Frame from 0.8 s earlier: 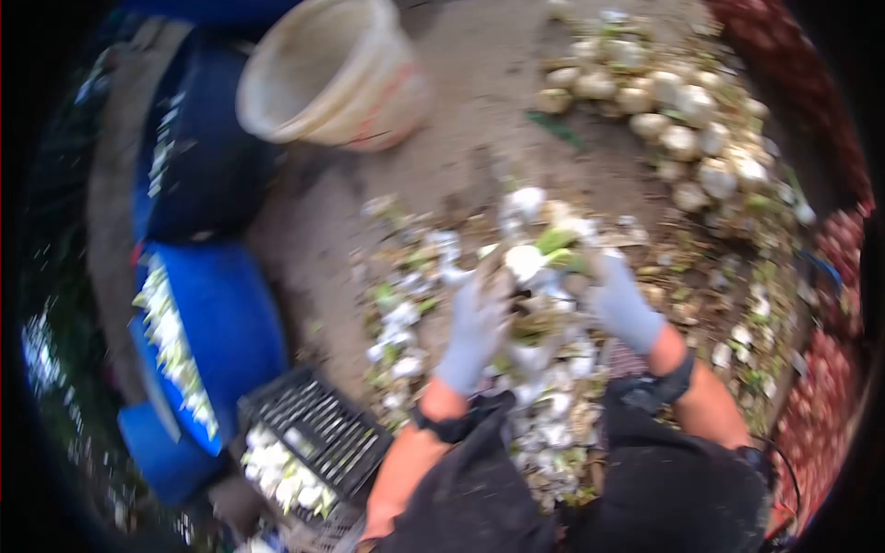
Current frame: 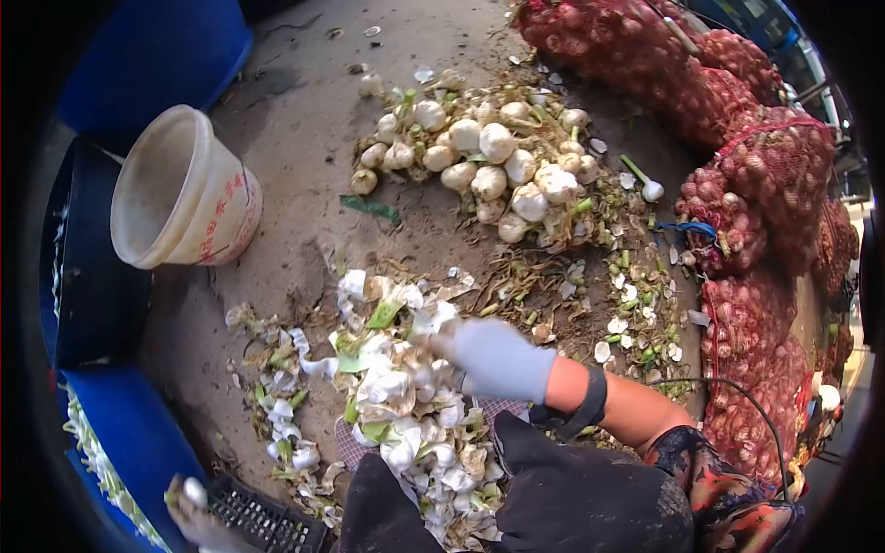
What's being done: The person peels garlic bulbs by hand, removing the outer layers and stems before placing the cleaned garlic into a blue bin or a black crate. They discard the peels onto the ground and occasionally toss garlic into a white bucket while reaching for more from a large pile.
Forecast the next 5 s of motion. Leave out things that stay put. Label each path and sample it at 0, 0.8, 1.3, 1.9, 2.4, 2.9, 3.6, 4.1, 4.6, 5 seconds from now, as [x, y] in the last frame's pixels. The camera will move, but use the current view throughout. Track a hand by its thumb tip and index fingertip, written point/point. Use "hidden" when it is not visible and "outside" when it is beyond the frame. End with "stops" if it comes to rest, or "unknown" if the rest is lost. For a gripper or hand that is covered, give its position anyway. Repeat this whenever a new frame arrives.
white garlic bulb: [557, 184] [395, 347] [379, 346] [368, 339] [351, 342] [326, 356] [284, 343] hidden hidden hidden
white garlic bulb: [496, 141] [496, 141] [496, 141] [496, 141] [496, 141] [496, 141] [496, 141] [489, 130] [380, 314] [358, 342]
left hand: [181, 493]/[173, 476] [420, 360]/[402, 306] [401, 361]/[373, 314] [359, 340]/[346, 302] [339, 329]/[332, 306] [273, 328]/[306, 311] [219, 332]/[256, 324] [276, 240]/[290, 236] [396, 347]/[383, 285] [371, 357]/[350, 308]
right hand: [456, 368]/[422, 340] [414, 325]/[400, 329] [408, 289]/[386, 304] [389, 319]/[390, 309] [375, 351]/[370, 343] [443, 387]/[433, 380] [365, 459]/[347, 442] [483, 150]/[486, 127] [382, 304]/[396, 311] [379, 331]/[384, 336]

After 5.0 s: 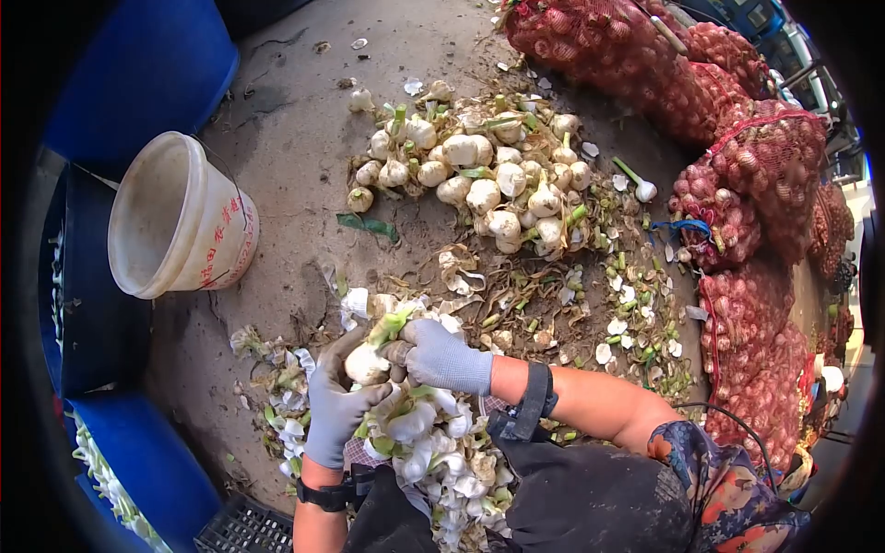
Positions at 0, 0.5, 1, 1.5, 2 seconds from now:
white garlic bulb: [366, 364] [346, 351] [344, 382] [245, 379] [105, 471]
left hand: [381, 378]/[356, 330] [347, 363]/[356, 348] [300, 371]/[323, 360] [211, 379]/[235, 360] [121, 464]/[109, 429]
right hand: [386, 351]/[391, 355] [381, 347]/[377, 346] [409, 339]/[401, 324] [346, 404]/[337, 346] [412, 414]/[375, 385]

